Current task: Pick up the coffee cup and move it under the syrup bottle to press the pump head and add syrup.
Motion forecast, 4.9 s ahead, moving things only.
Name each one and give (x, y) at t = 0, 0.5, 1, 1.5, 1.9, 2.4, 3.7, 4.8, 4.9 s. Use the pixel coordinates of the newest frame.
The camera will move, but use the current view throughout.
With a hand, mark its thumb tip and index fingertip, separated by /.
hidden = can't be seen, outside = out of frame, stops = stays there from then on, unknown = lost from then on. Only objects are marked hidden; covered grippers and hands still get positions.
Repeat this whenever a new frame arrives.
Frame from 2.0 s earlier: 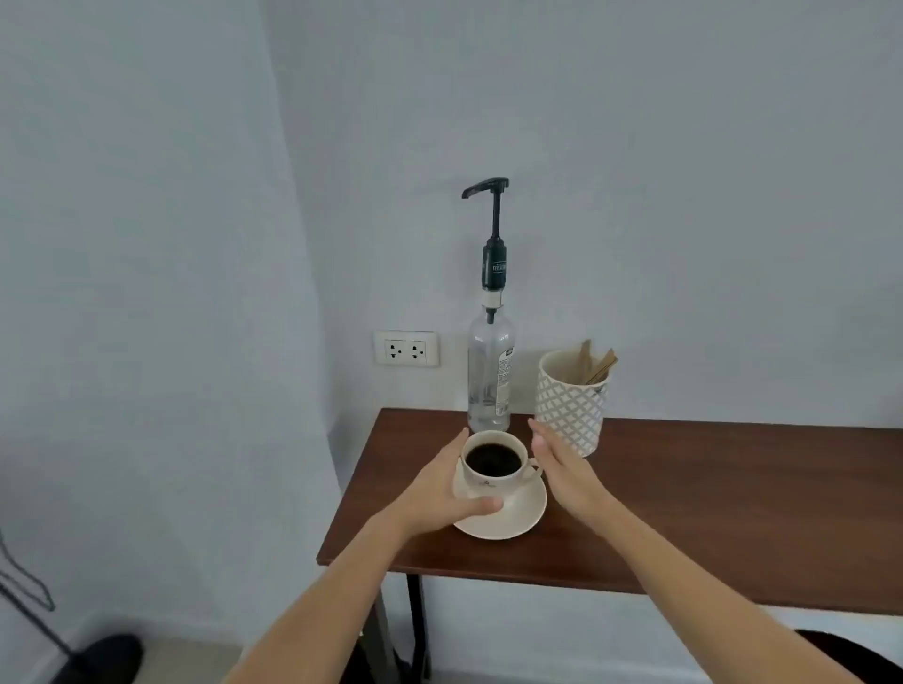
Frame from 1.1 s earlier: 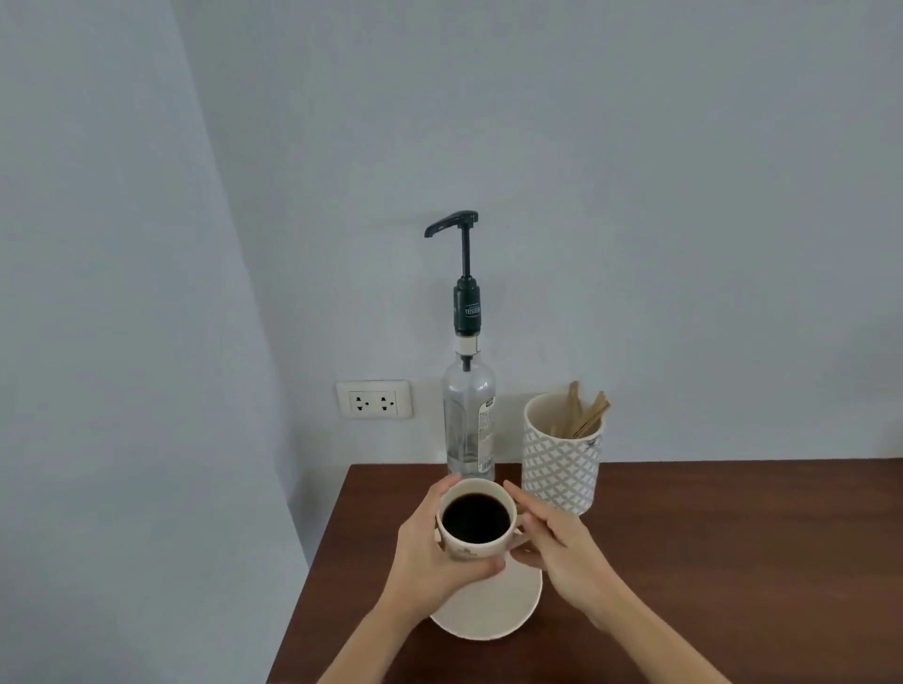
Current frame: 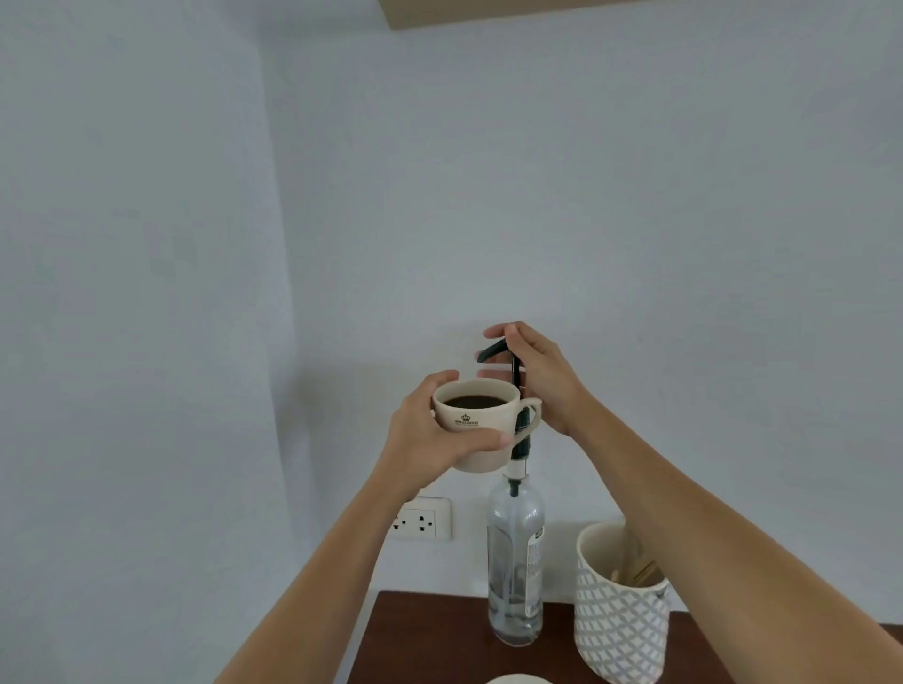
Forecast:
left hand: (507, 441)/(464, 373) (511, 431)/(470, 368) stops
right hand: (509, 327)/(485, 342) (506, 335)/(494, 350) (503, 335)/(494, 349) (505, 335)/(494, 349) (503, 339)/(493, 351) stops

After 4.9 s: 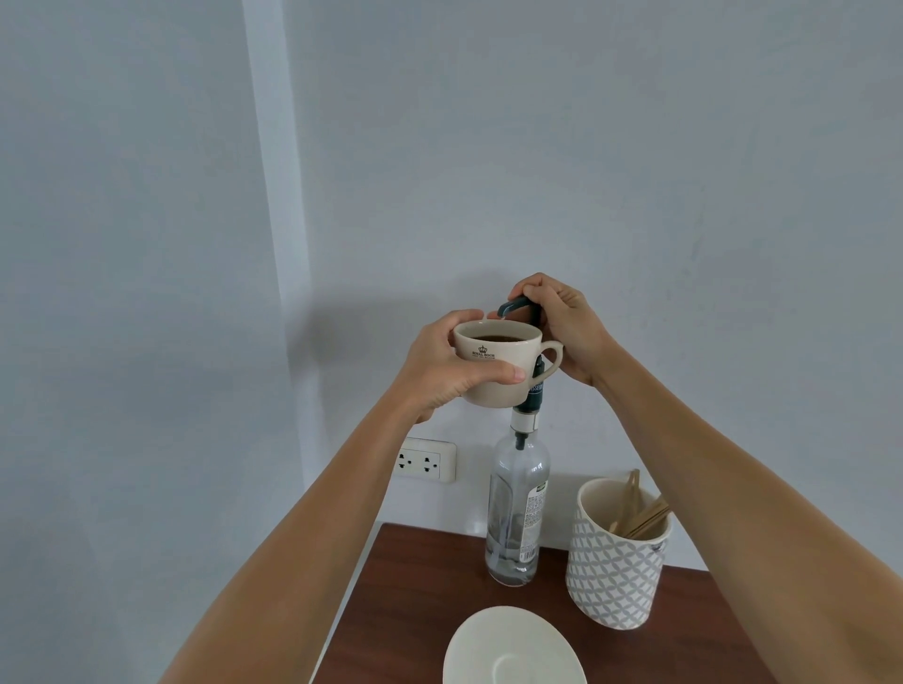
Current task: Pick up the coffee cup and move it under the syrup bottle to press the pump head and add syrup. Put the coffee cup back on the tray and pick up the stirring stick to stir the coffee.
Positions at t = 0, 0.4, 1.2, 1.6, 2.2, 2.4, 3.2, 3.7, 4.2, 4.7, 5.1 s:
white coffee cup: (498, 362) (498, 365) (499, 370) (500, 369) (500, 378) (504, 413) (518, 624) (518, 652) stops
wooden stirring stick: hidden hidden hidden hidden hidden hidden hidden hidden hidden (666, 475) (572, 626)
left hand: (523, 376)/(488, 317) (522, 378)/(489, 319) (518, 385)/(487, 329) (522, 384)/(489, 325) (533, 397)/(490, 332) (539, 440)/(494, 362) outside/(509, 578) outside/(510, 598) outside/(500, 588) outside/(501, 593) outside/(498, 595)
right hand: (526, 292)/(510, 304) (526, 296)/(510, 308) (527, 304)/(507, 315) (529, 296)/(510, 308) (574, 329)/(548, 351) (561, 379)/(526, 400) (568, 610)/(535, 604) (565, 642)/(535, 622) (619, 542)/(640, 510) (689, 454)/(680, 458) (584, 605)/(582, 619)

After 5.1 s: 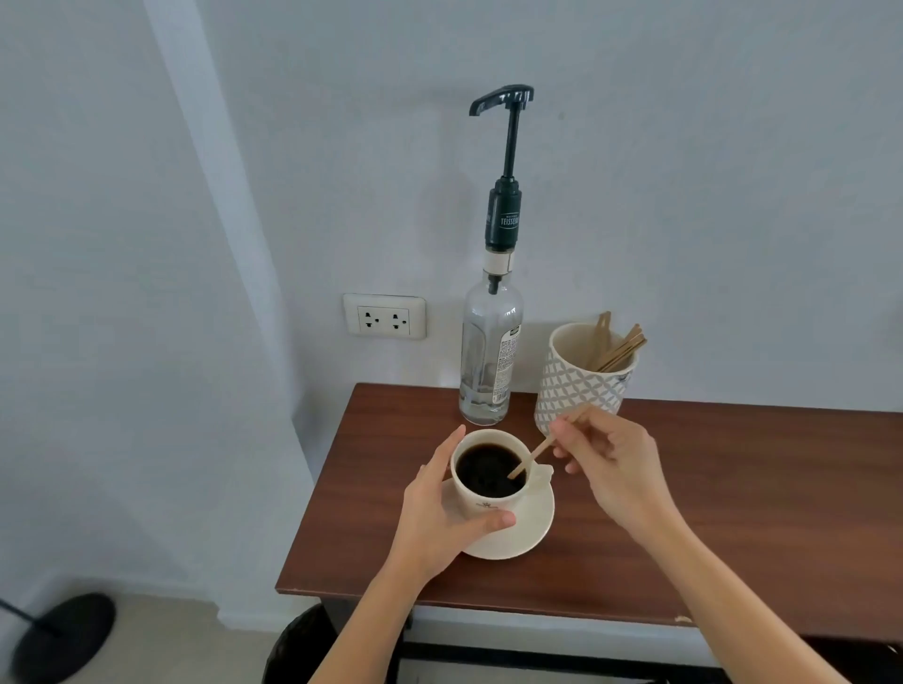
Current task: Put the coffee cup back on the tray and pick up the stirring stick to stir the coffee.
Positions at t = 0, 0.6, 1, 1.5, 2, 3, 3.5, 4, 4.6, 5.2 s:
wooden stirring stick: (543, 446) (536, 453) (540, 449) (523, 446) (527, 424) (533, 442) (517, 435) (528, 419) (520, 440) (544, 433)
right hand: (555, 427)/(552, 439) (545, 439)/(536, 449) (549, 430)/(541, 442) (537, 421)/(530, 435) (539, 402)/(530, 415) (542, 407)/(536, 427) (530, 408)/(522, 427) (542, 392)/(533, 411) (533, 409)/(524, 429) (555, 400)/(546, 420)

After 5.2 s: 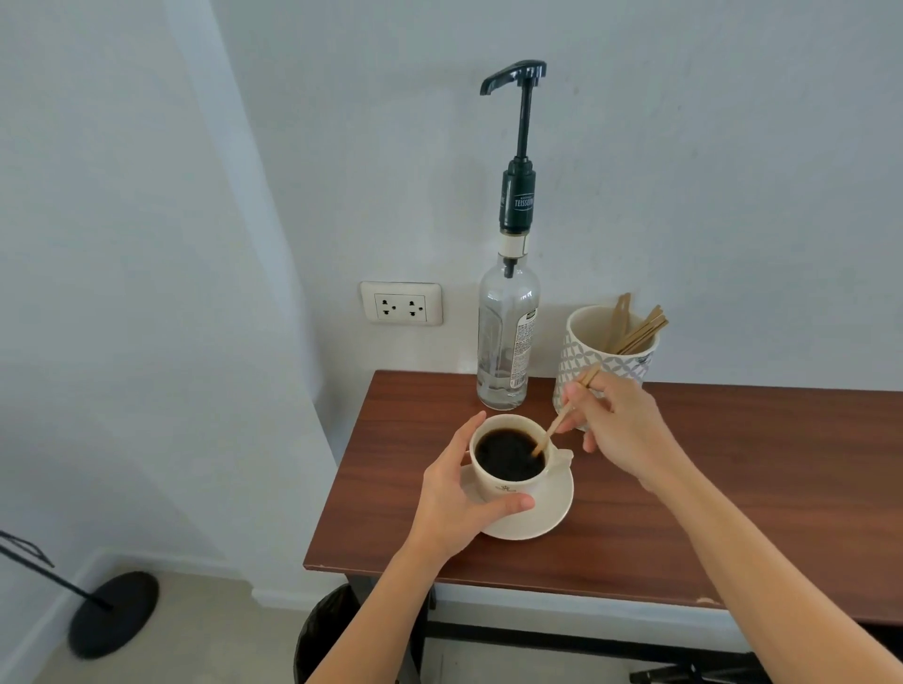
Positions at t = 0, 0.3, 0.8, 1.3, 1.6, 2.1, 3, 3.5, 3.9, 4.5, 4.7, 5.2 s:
wooden stirring stick: (562, 416) (557, 404) (550, 422) (535, 409) (535, 422) (550, 401) (541, 423) (545, 408) (555, 406) (542, 425) (562, 410) (581, 398)
left hand: (531, 499)/(490, 418) (530, 501)/(491, 418) (532, 497)/(491, 416) (532, 500)/(493, 418) (533, 499)/(492, 417) (534, 502)/(494, 419) (531, 501)/(491, 419) (530, 502)/(492, 420) (532, 502)/(491, 419) (527, 501)/(493, 421) (531, 502)/(493, 419) (499, 499)/(457, 402)
right hand: (572, 382)/(563, 403) (570, 375)/(561, 394) (559, 391)/(552, 411) (543, 386)/(535, 401) (545, 391)/(539, 409) (559, 377)/(551, 394) (550, 390)/(542, 410) (558, 383)/(548, 398) (566, 383)/(556, 398) (554, 394)/(547, 412) (573, 383)/(564, 398) (595, 373)/(582, 387)

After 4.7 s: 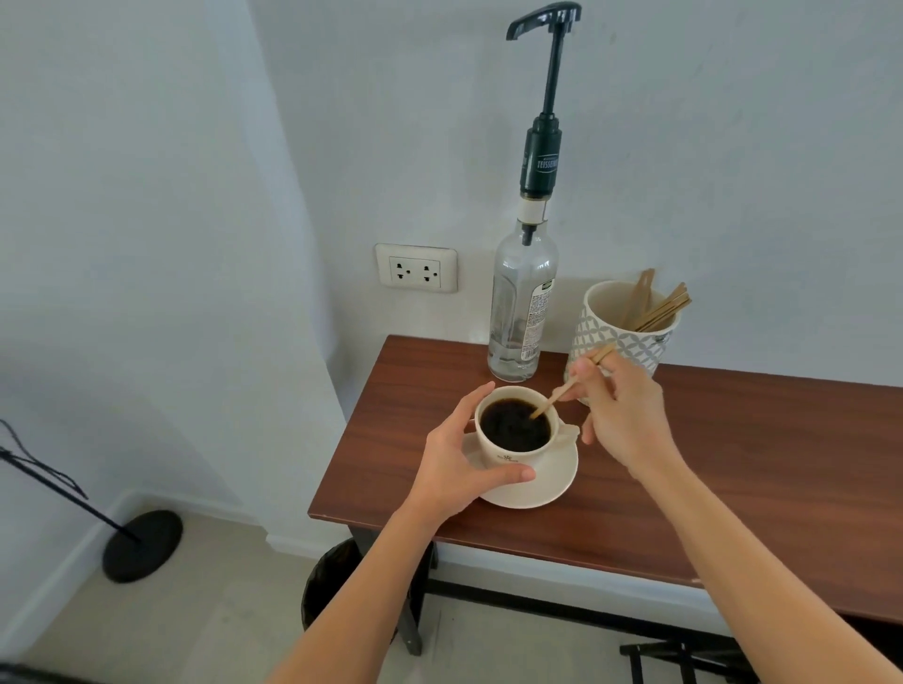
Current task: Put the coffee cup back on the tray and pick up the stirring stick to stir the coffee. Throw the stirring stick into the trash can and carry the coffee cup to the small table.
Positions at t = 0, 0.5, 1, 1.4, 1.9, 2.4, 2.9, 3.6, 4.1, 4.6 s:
white coffee cup: (516, 429) (518, 426) (518, 426) (518, 426) (518, 426) (518, 426) (518, 426) (516, 427) (527, 466) (533, 503)
white saucer: (521, 460) (521, 460) (521, 460) (521, 460) (521, 460) (521, 460) (521, 460) (511, 452) (521, 494) (524, 528)
wooden stirring stick: (570, 384) (589, 370) (407, 382) (262, 465) hidden hidden hidden hidden hidden hidden
left hand: (531, 472)/(499, 388) (498, 466)/(464, 368) (237, 382)/(235, 361) (252, 392)/(249, 356) (250, 394)/(248, 357) (298, 385)/(311, 338) (477, 447)/(464, 396) (496, 441)/(499, 392) (482, 510)/(484, 454) (476, 554)/(472, 484)
right hand: (583, 356)/(573, 372) (606, 346)/(591, 360) (444, 357)/(425, 376) (277, 450)/(274, 459) (281, 485)/(292, 483) (325, 426)/(338, 414) (574, 456)/(590, 436) (561, 460)/(571, 432) (544, 518)/(578, 484) (545, 573)/(585, 532)

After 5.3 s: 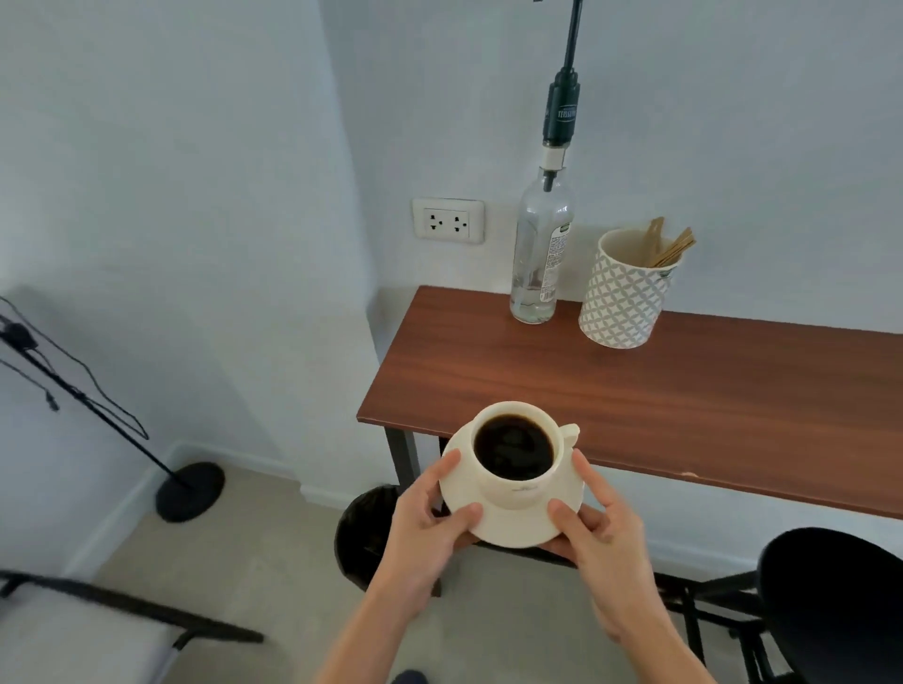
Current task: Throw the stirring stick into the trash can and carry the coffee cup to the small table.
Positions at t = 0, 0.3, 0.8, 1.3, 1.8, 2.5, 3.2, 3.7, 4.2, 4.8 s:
white coffee cup: (515, 453) (445, 493) outside hidden hidden hidden hidden outside outside outside
white saucer: (512, 482) (450, 523) outside hidden hidden hidden hidden outside outside outside
left hand: (479, 511)/(460, 455) (414, 575)/(386, 513) outside unknown
right hand: (549, 508)/(572, 451) (480, 552)/(503, 449) outside unknown

